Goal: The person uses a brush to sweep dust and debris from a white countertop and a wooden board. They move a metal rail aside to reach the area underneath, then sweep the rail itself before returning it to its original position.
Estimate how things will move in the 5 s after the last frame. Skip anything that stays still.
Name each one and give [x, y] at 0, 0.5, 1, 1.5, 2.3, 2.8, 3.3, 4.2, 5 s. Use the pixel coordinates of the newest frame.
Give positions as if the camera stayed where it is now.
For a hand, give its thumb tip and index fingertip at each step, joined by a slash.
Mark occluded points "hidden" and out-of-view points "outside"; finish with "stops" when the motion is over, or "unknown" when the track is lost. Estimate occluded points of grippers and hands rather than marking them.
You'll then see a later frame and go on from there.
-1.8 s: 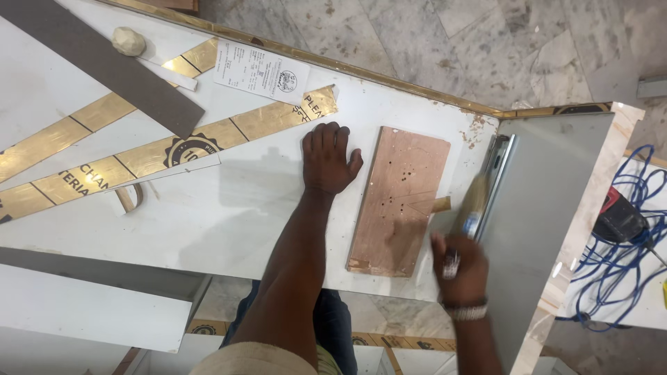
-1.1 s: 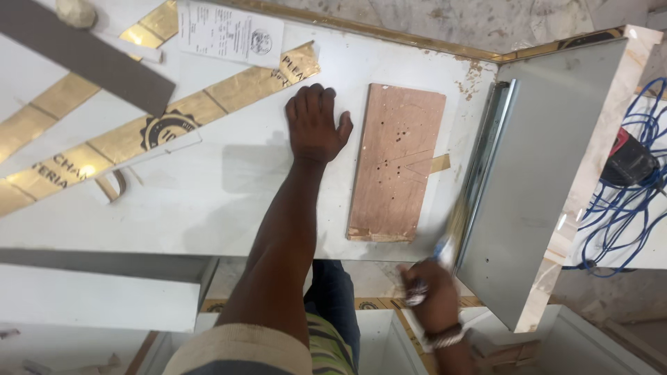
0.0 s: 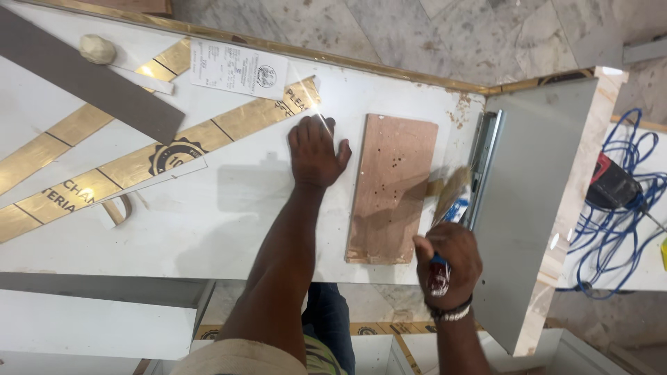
paintbrush with blue and white handle: [455, 211] [435, 155] [436, 126] [441, 115] [443, 163] [428, 119] [428, 164] [431, 126] [431, 146]
left hand: [336, 143]/[320, 124] [321, 146]/[307, 126] stops
right hand: [408, 232]/[420, 247] [391, 173]/[405, 186] [395, 145]/[410, 153] [395, 135]/[411, 144] [394, 171]/[408, 179] [378, 146]/[390, 149] [377, 191]/[391, 196] [386, 140]/[401, 147] [393, 166]/[404, 170]

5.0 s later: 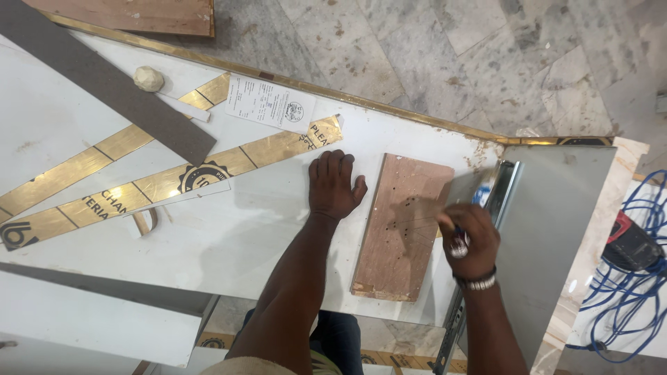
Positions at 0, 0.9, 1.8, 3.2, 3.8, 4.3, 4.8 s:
paintbrush with blue and white handle: [480, 196] [434, 318] [422, 343] [424, 365] [422, 364] [457, 317] [407, 356]
right hand: [437, 211]/[447, 216] [389, 355]/[395, 352] outside/[384, 365] outside [385, 369]/[381, 362] [403, 345]/[406, 336] [366, 373]/[367, 363]

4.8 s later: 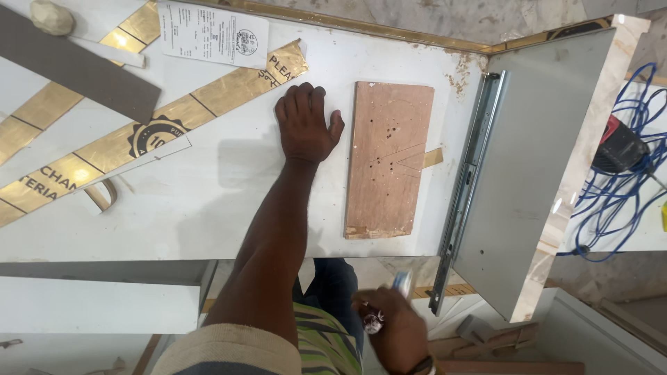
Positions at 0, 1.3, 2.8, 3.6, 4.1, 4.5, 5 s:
paintbrush with blue and white handle: [400, 284] [412, 353] [405, 292] [426, 220] [489, 56] [454, 190] [428, 253]
left hand: [336, 113]/[319, 91] [349, 146]/[324, 107] [399, 301]/[390, 292] [428, 224]/[436, 194] [471, 91]/[462, 48] [451, 211]/[436, 178] [419, 268]/[418, 230]
right hand: [361, 307]/[360, 298] [389, 350]/[385, 340] [538, 210]/[551, 199] [539, 180]/[607, 148] [540, 193]/[608, 157] [545, 182]/[605, 149] [553, 114]/[550, 100]

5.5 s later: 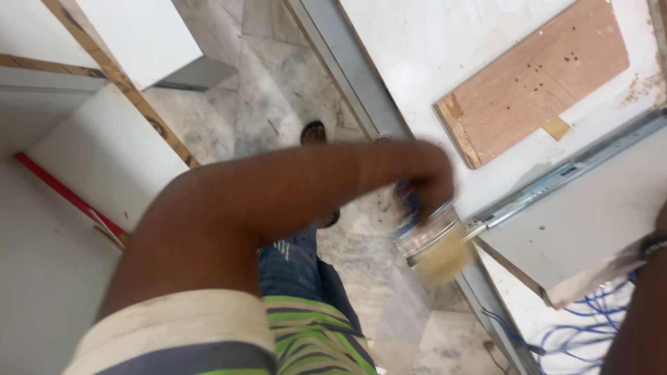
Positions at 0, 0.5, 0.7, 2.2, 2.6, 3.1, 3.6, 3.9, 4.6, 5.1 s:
paintbrush with blue and white handle: [427, 231] [406, 233] [327, 263] [411, 318] [430, 325] [404, 267] [411, 282] [404, 305] [429, 316] [424, 309]
left hand: [417, 215]/[443, 198] [392, 237]/[401, 218] [338, 259]/[354, 241] [395, 343]/[397, 298] outside/[406, 336] [585, 229]/[663, 182] [580, 198]/outside [578, 195]/[660, 173] [591, 209]/[666, 183] [590, 237]/[663, 207]
right hand: outside/[661, 177] outside/[659, 185] outside/[666, 181] [382, 336]/[439, 332] [416, 326]/[441, 319] [405, 272]/[419, 264] [403, 291]/[423, 279] [396, 312]/[412, 281] [425, 300]/[449, 290] [418, 298]/[440, 289]

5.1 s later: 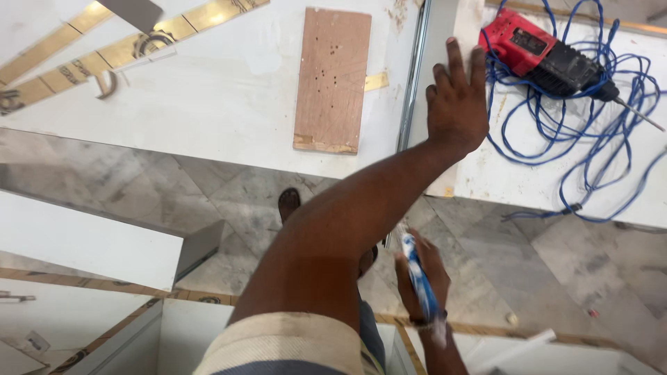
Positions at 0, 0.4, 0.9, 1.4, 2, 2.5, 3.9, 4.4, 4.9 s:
paintbrush with blue and white handle: [413, 260] [408, 240] [395, 177] [406, 188] [425, 188] [420, 77] [404, 206] [400, 53] [407, 174]
metal drawer slide rail: [411, 99] [411, 99] [411, 99] [411, 99] [411, 99] [411, 99] [428, 85] [428, 92] [428, 92]
left hand: [473, 104]/[477, 48] [406, 137]/[393, 89] [340, 165]/[345, 90] [342, 164]/[352, 88] [349, 153]/[361, 89] [348, 139]/[360, 87] [349, 140]/[365, 91] [351, 138]/[364, 90] [347, 160]/[355, 90]
right hand: [399, 258]/[413, 236] [391, 253]/[413, 233] [379, 182]/[402, 158] [390, 185]/[397, 171] [415, 168]/[426, 171] [397, 100]/[418, 91] [381, 182]/[402, 201] [378, 61]/[393, 53] [392, 152]/[399, 162]

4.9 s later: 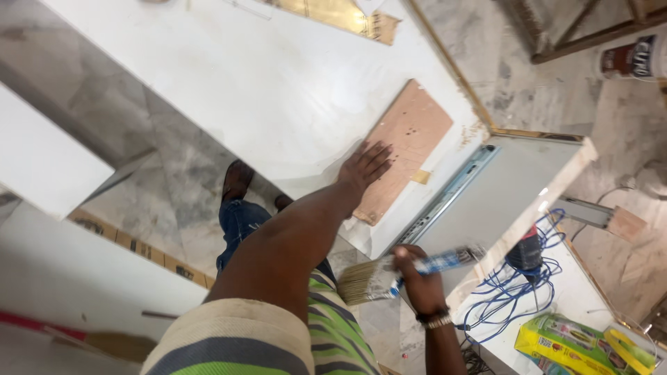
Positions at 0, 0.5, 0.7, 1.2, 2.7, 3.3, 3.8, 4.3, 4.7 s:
paintbrush with blue and white handle: [398, 275] [470, 290] [490, 262] [488, 231] [427, 180] [337, 257] [401, 233] [459, 135] [438, 169]
small plywood board with holes: [399, 150] [399, 150] [391, 151] [382, 139] [368, 113] stops
left hand: [344, 212]/[389, 161] [360, 229]/[382, 186] [388, 209]/[383, 154] [383, 197]/[376, 132] [375, 122]/[354, 90] [370, 126]/[352, 93] [370, 127]/[351, 93] [370, 125]/[352, 90] [365, 127]/[347, 91]
right hand: [398, 251]/[395, 257] [475, 282]/[473, 287] [491, 255]/[492, 259] [492, 226]/[492, 229] [403, 182]/[412, 177] [329, 249]/[338, 250] [382, 216]/[385, 226] [441, 128]/[446, 126] [420, 159]/[425, 161]

